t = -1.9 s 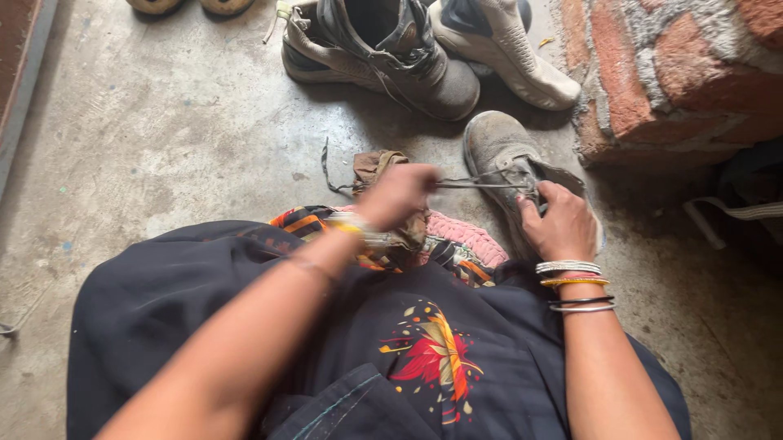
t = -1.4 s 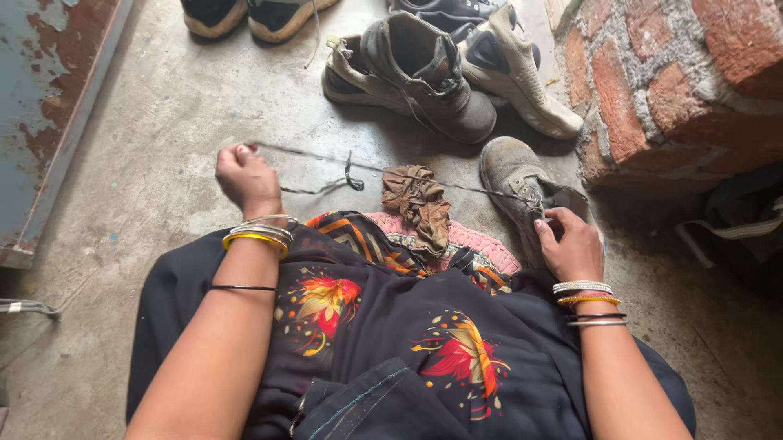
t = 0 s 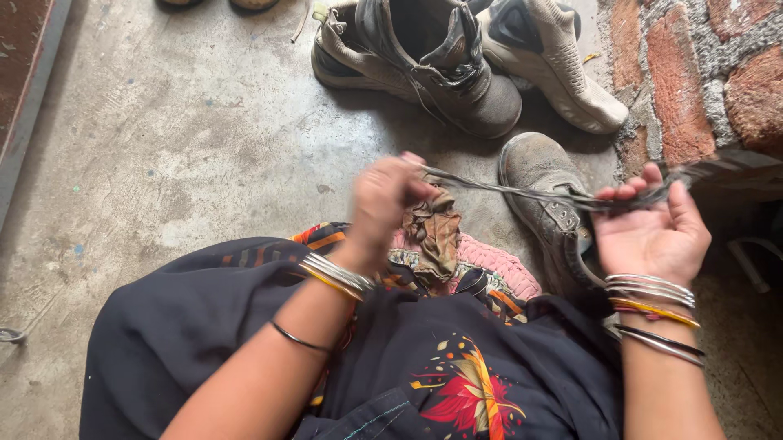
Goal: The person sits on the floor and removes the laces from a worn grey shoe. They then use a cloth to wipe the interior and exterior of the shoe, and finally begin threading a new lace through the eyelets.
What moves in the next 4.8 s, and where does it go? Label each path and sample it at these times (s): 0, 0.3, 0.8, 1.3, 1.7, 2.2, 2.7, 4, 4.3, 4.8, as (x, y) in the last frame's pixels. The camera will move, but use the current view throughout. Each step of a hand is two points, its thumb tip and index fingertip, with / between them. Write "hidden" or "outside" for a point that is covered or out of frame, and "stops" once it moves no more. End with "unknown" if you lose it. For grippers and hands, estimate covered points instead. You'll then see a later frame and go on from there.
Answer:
dark patterned shoelace: (532, 194) (508, 187) (488, 196) (518, 188) (600, 212) (605, 243) (686, 260) (514, 289) (507, 304) (501, 307)
crumpled brown cloth: (432, 230) (432, 230) (437, 242) (420, 216) (617, 252) (511, 361) (400, 192) (445, 346) stops
left hand: (410, 167)/(418, 180) (335, 136)/(341, 148) (427, 205)/(425, 190) (400, 203)/(397, 188) (570, 245)/(561, 180) (526, 270)/(524, 239) (303, 122)/(297, 111) (516, 291)/(519, 278) (516, 308)/(509, 293) (512, 310)/(511, 295)
right hand: (673, 180)/(645, 168) (661, 189)/(628, 185) (656, 178)/(616, 170) (781, 209)/(734, 185) (593, 219)/(597, 184) (681, 280)/(683, 270) outside/(776, 291) (531, 277)/(533, 270) (519, 295)/(524, 284) (524, 301)/(521, 286)

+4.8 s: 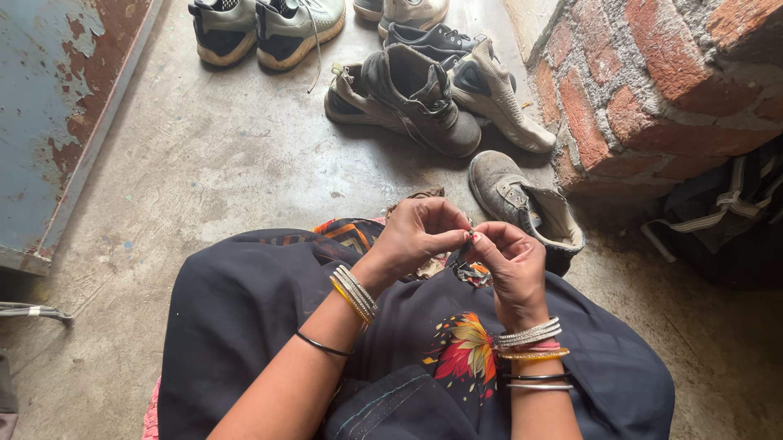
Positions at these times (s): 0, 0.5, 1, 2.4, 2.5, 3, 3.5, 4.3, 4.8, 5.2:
dark patterned shoelace: (462, 251) (462, 261) (464, 264) (462, 256) (461, 257) (464, 260) (466, 267) stops
left hand: (467, 234)/(467, 228) (467, 236)/(459, 224) (475, 242)/(459, 227) (467, 227)/(463, 225) (467, 229)/(459, 224) (475, 232)/(461, 222) (479, 240)/(460, 223) (466, 245)/(459, 229) (459, 243)/(457, 231) (464, 249)/(455, 233)

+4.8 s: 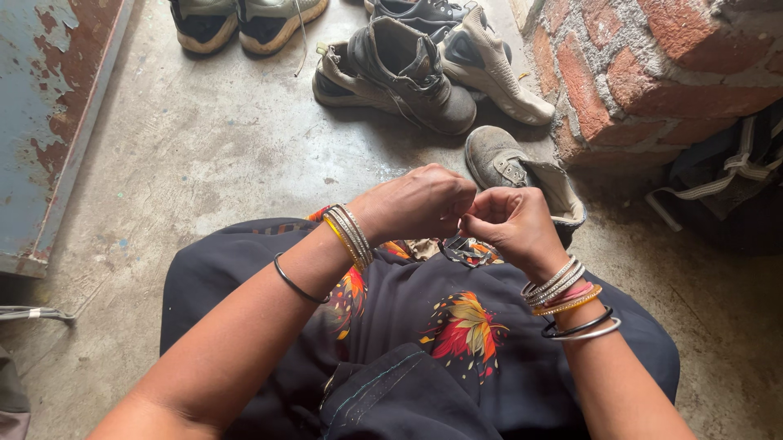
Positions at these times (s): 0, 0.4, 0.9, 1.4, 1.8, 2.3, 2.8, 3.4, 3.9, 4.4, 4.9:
left hand: (456, 224)/(453, 211) (460, 230)/(451, 214) (459, 214)/(455, 206) (458, 219)/(457, 206) (470, 240)/(457, 214) (472, 234)/(452, 220) (461, 215)/(456, 208) (465, 211)/(459, 206) (471, 215)/(463, 209) (470, 209)/(462, 204) (469, 207)/(465, 206)
right hand: (463, 219)/(463, 217) (465, 219)/(463, 219) (472, 215)/(474, 215) (466, 215)/(469, 218) (466, 218)/(468, 219) (468, 218)/(468, 220) (470, 216)/(469, 213) (470, 212)/(471, 209) (470, 211)/(473, 209) stops

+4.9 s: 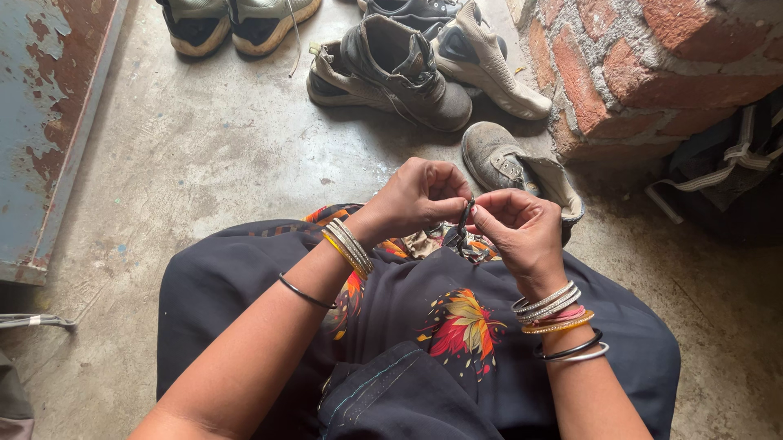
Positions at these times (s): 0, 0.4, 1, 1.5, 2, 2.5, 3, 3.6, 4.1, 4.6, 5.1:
dark patterned shoelace: (460, 232) (460, 235) (457, 241) (463, 248) (471, 253) (466, 247) (462, 250) (456, 260) (449, 232) (451, 248) (458, 252)
left hand: (467, 206)/(463, 205) (467, 215)/(462, 212) (463, 223)/(458, 216) (476, 228)/(462, 211) (491, 237)/(465, 214) (473, 229)/(462, 215) (463, 231)/(459, 223) (462, 247)/(448, 231) (449, 238)/(445, 227) (462, 222)/(469, 200) (473, 239)/(480, 193)
right hand: (474, 210)/(472, 206) (471, 213)/(469, 210) (469, 222)/(470, 217) (475, 217)/(477, 216) (481, 213)/(480, 214) (477, 222)/(475, 220) (483, 226)/(476, 223) (461, 236)/(460, 237) (457, 230)/(452, 235) (460, 221)/(464, 227) (468, 218)/(466, 226)

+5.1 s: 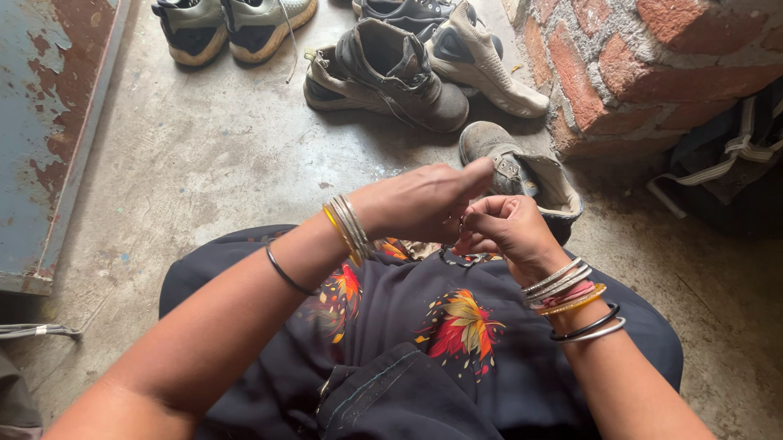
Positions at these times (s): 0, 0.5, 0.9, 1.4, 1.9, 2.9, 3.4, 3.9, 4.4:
dark patterned shoelace: (454, 249) (452, 229) (451, 224) (455, 235) (469, 234) (469, 232) (457, 235) (462, 238) (460, 251)
left hand: (468, 236)/(473, 189) (462, 213)/(442, 184) (464, 209)/(439, 184) (463, 198)/(449, 182) (472, 207)/(468, 197) (472, 208)/(470, 203) (467, 206)/(477, 207) (475, 209)/(478, 205) (473, 215)/(471, 205)
right hand: (463, 215)/(462, 224) (465, 208)/(457, 212) (468, 208)/(463, 213) (464, 201)/(467, 203) (475, 202)/(476, 203) (478, 211)/(482, 211) (485, 210)/(481, 211) (487, 206)/(488, 212) (484, 213)/(485, 214)

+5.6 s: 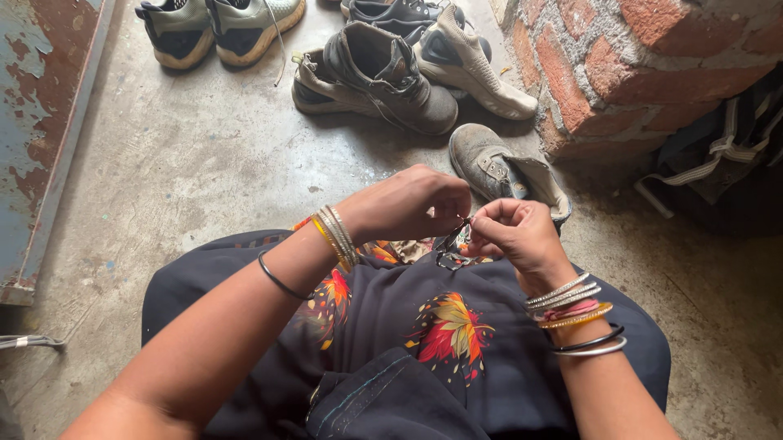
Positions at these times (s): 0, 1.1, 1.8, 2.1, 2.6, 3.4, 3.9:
dark patterned shoelace: (451, 243) (447, 251) (471, 223) (486, 223) (476, 239) (475, 235) (457, 243)
left hand: (459, 224)/(454, 217) (457, 223)/(454, 210) (455, 232)/(443, 217) (478, 221)/(477, 204) (477, 230)/(475, 218) (479, 228)/(469, 222) (467, 225)/(465, 219)
right hand: (474, 218)/(474, 223) (465, 216)/(469, 219) (497, 210)/(495, 213) (505, 217)/(504, 220) (485, 221)/(487, 224) (481, 224)/(482, 222) (479, 227)/(476, 224)

